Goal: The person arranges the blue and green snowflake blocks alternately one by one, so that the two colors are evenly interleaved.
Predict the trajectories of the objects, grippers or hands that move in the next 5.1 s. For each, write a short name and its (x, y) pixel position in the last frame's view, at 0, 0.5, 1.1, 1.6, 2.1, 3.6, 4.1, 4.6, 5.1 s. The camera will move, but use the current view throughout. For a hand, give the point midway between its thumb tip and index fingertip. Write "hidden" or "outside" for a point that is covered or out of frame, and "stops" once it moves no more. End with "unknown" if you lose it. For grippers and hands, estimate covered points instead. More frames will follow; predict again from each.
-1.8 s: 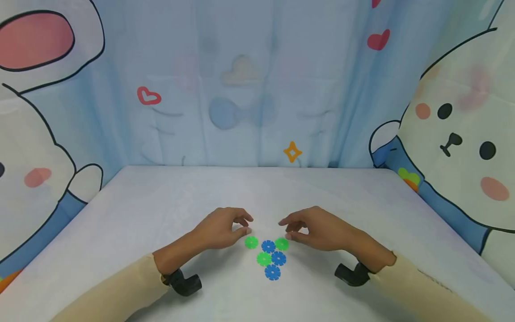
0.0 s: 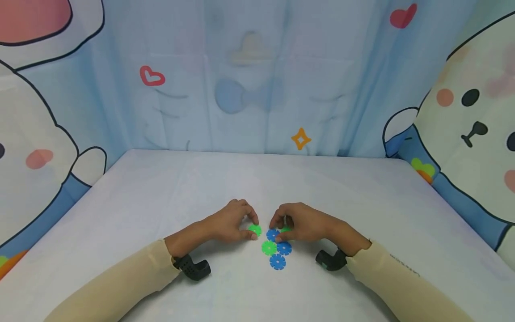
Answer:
green snowflake block: (255, 230) (252, 228) (255, 228) (253, 222) (252, 222) (230, 198) stops
blue snowflake block: (273, 235) (273, 236) (275, 239) (276, 238) (275, 238) (242, 196) stops
left hand: (271, 229) (269, 228) (269, 228) (268, 221) (268, 220) (245, 194) stops
right hand: (287, 233) (289, 235) (287, 238) (286, 238) (287, 237) (256, 194) stops

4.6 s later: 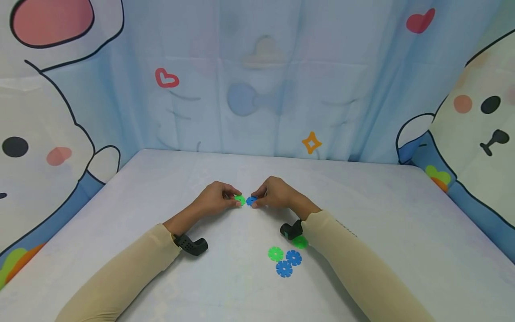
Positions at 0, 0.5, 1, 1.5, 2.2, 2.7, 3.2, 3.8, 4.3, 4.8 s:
left hand: (256, 198) (255, 200) (255, 200) (255, 200) (258, 195) (268, 197) stops
right hand: (266, 200) (267, 199) (267, 200) (267, 200) (289, 203) (313, 232) (313, 238) (314, 240) stops

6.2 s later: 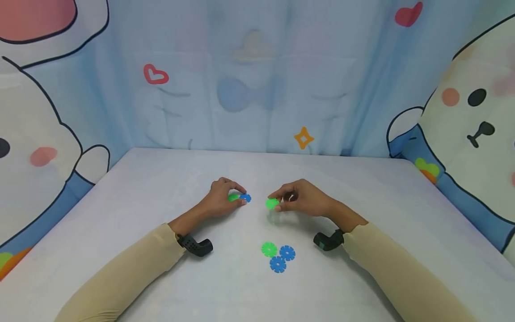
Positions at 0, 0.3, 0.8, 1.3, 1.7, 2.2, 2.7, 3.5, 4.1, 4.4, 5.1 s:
green snowflake block: (272, 205) (262, 186) (261, 194) (258, 198) stops
right hand: (286, 203) (276, 186) (274, 193) (271, 195) (270, 196) (271, 196) (271, 194) (293, 233) (298, 248) stops

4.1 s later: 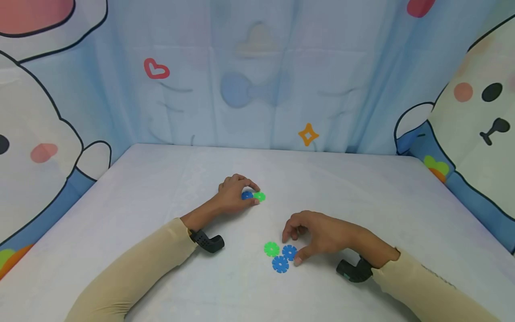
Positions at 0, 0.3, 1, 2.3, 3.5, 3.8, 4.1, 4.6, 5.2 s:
blue snowflake block: (290, 252) (290, 252) (289, 253) (288, 260) (278, 207) (271, 191) (272, 192) stops
right hand: (302, 249) (303, 250) (303, 252) (301, 258) (292, 207) (285, 193) stops

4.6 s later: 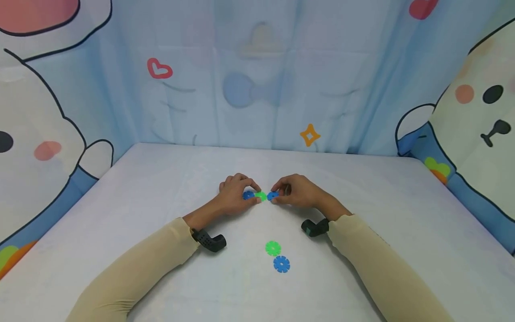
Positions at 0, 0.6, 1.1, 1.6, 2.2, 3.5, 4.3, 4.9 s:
left hand: (274, 194) (274, 194) (274, 194) (274, 194) (274, 194) (287, 195) stops
right hand: (286, 196) (286, 195) (286, 195) (286, 192) (283, 217) (286, 248) stops

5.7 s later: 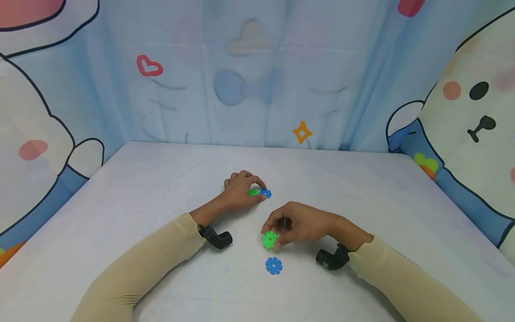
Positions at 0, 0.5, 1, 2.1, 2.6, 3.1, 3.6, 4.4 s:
green snowflake block: (270, 240) (278, 204) (278, 192) stops
right hand: (282, 238) (290, 202) (291, 192) (290, 192) (291, 193) (293, 192) (292, 192) (297, 193)

